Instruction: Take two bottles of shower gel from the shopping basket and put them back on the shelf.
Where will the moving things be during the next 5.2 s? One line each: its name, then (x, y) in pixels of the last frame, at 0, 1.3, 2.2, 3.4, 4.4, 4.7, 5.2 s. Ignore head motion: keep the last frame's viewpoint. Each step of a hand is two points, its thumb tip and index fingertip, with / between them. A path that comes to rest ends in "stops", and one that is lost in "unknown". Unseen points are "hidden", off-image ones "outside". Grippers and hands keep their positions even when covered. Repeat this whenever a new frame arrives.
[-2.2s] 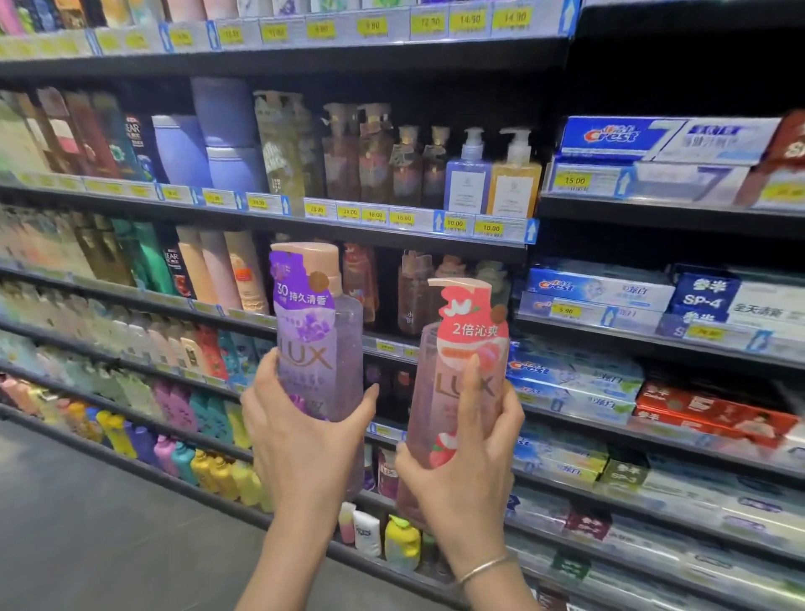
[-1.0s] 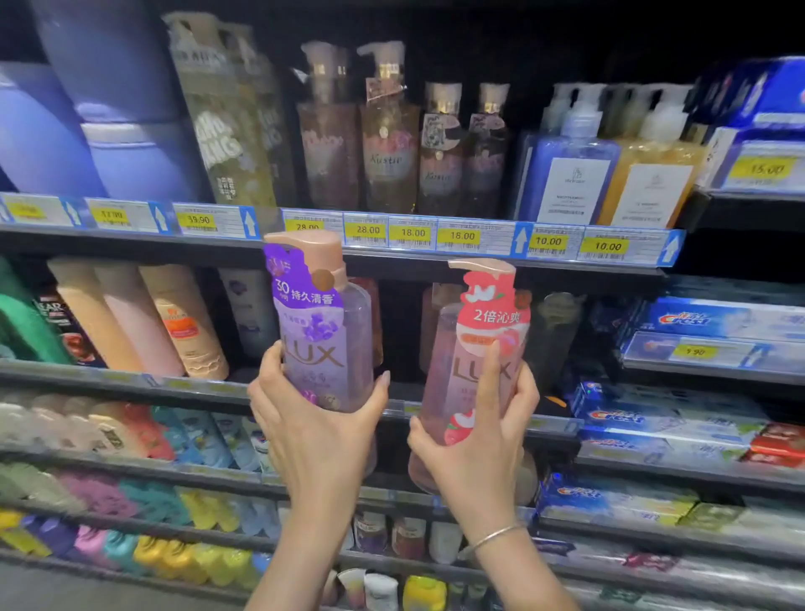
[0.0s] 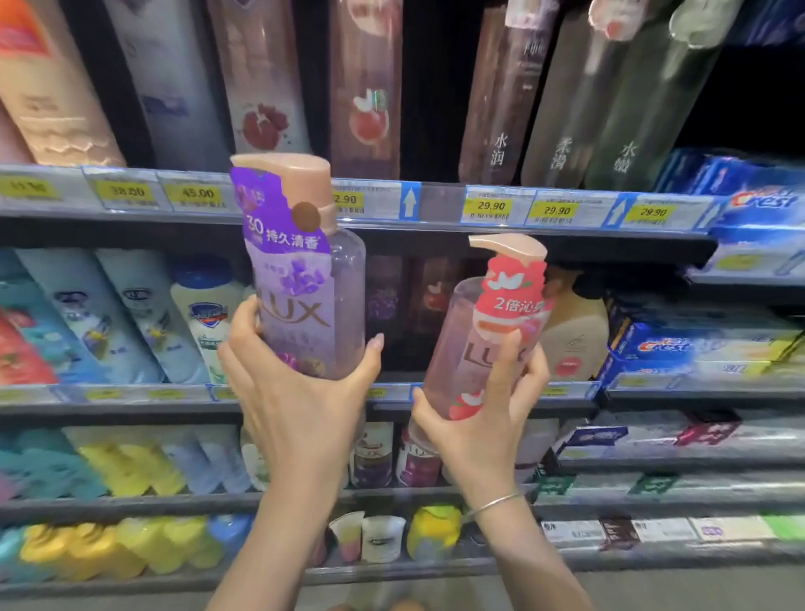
purple LUX pump bottle: (307, 292) (330, 315) (342, 328) (362, 312) (369, 309) stops
pink LUX pump bottle: (484, 353) (442, 307) (443, 309) (455, 320) stops
left hand: (382, 342)/(264, 297) (380, 351)/(296, 323) (393, 362)/(303, 328) (399, 334)/(321, 318) (400, 357)/(335, 309) (377, 333)/(344, 297) (228, 13)/outside
right hand: (418, 392)/(508, 326) (402, 347)/(446, 290) (413, 352)/(443, 313) (449, 385)/(474, 350) (444, 384)/(468, 348) (428, 348)/(451, 311) (308, 73)/(351, 4)

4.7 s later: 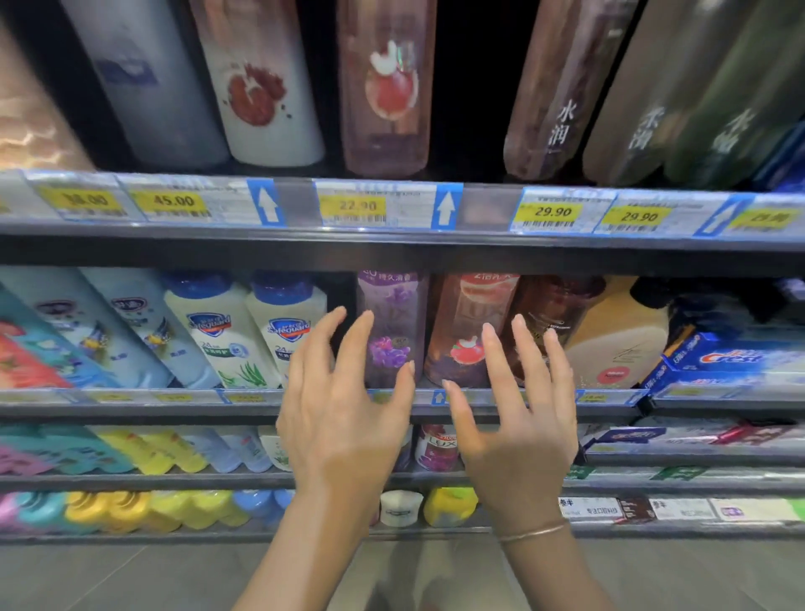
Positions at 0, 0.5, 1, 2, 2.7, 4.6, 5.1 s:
left hand: (403, 359)/(363, 314) outside unknown
right hand: (460, 373)/(490, 330) (305, 70)/outside unknown

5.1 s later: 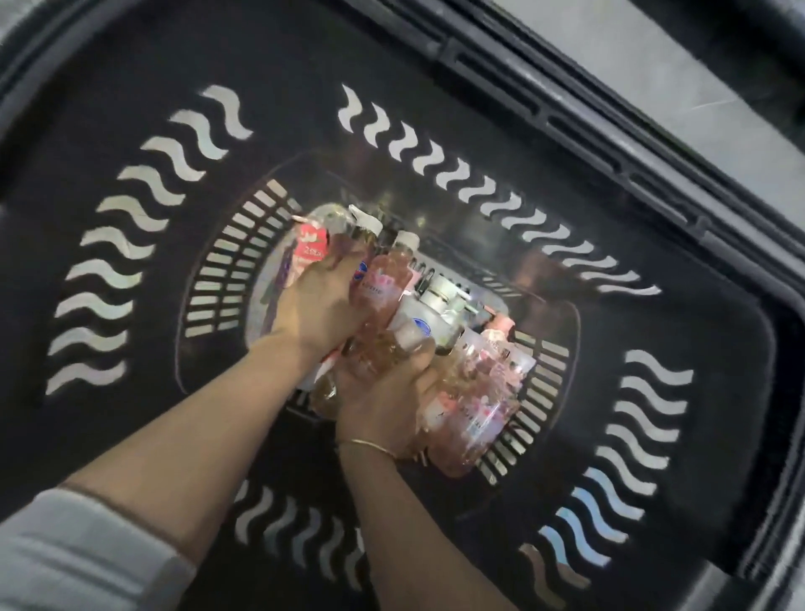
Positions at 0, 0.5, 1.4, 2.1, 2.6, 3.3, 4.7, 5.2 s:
small amber Kustie bottle: (401, 372) (421, 366) hidden hidden hidden hidden hidden hidden
left hand: (362, 296)/(363, 246) (403, 303)/(360, 260) unknown

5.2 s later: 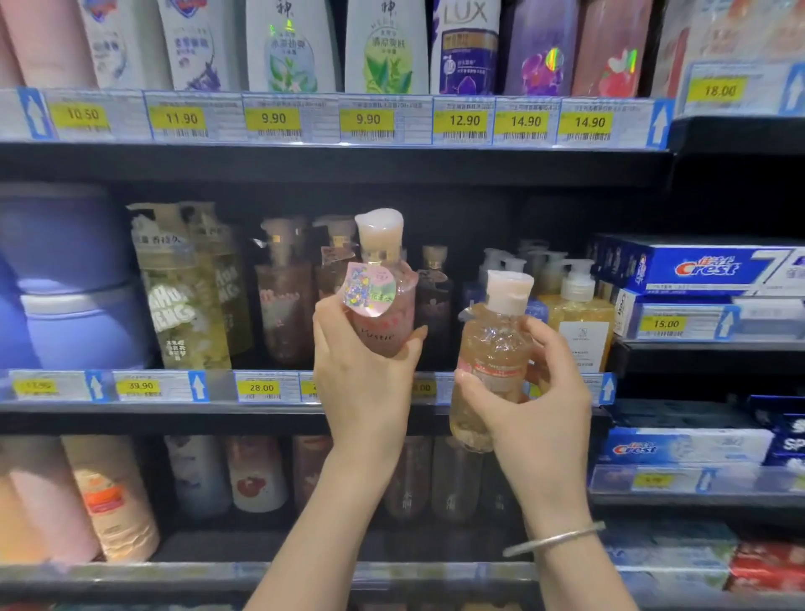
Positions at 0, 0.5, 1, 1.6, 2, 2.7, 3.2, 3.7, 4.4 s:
small pink Kustie bottle: (381, 300) (388, 307) (389, 318) (388, 323) stops
small amber Kustie bottle: (492, 365) (477, 359) (482, 367) (481, 360) (465, 327) (473, 319) (477, 330) (456, 319) (460, 303)
left hand: (423, 330)/(359, 304) (424, 329)/(370, 299) (425, 348)/(367, 309) (414, 352)/(367, 320) (392, 367)/(349, 328) (379, 390)/(346, 355) (376, 392)/(346, 356) (374, 398)/(348, 362) (371, 404)/(349, 362)
right hand: (453, 375)/(508, 323) (440, 367)/(492, 314) (448, 372)/(497, 321) (440, 366)/(486, 325) (420, 316)/(473, 275) (417, 340)/(467, 289) (435, 302)/(465, 293) (415, 340)/(446, 301) (415, 315)/(471, 299)

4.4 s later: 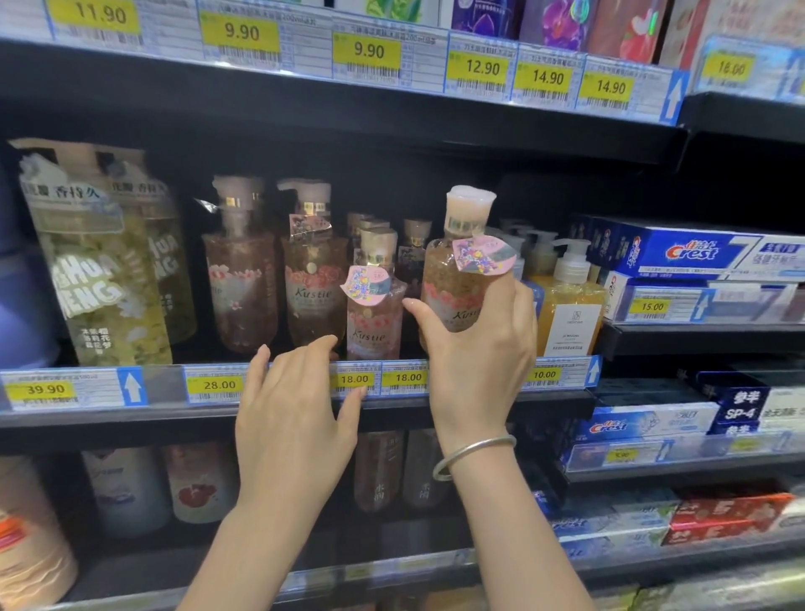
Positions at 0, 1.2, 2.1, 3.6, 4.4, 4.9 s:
small amber Kustie bottle: (458, 283) (437, 308) (430, 304) stops
right hand: (410, 297)/(474, 279) (398, 330)/(455, 306) (408, 325)/(447, 307) (474, 262)/(514, 253) (495, 249)/(516, 249) (464, 326)/(493, 278)

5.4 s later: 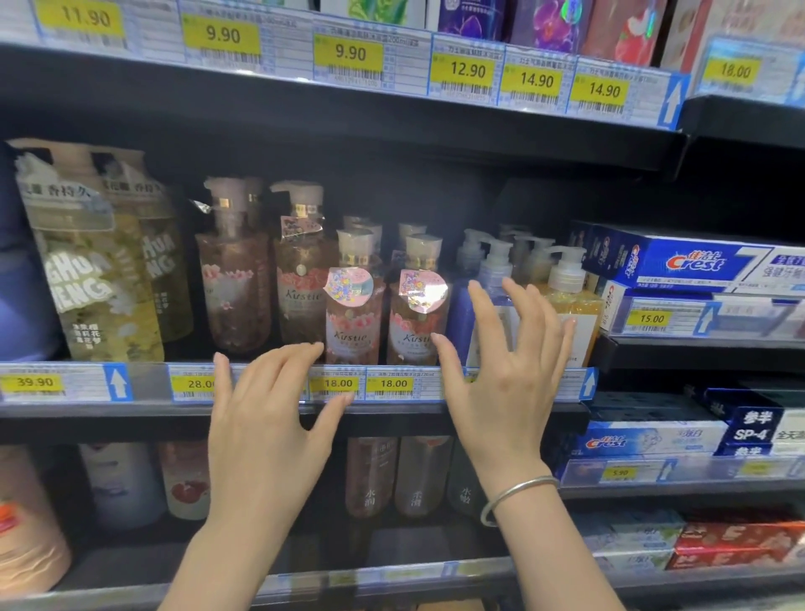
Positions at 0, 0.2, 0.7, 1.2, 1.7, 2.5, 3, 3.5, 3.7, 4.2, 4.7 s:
left hand: (343, 393)/(317, 351) (350, 341)/(318, 286) (384, 338)/(351, 274) (339, 346)/(308, 292) (160, 535)/(127, 484) unknown
right hand: (447, 330)/(478, 284) (414, 325)/(463, 280) (403, 308)/(445, 295) (434, 359)/(455, 318) (293, 509)/(302, 457) unknown

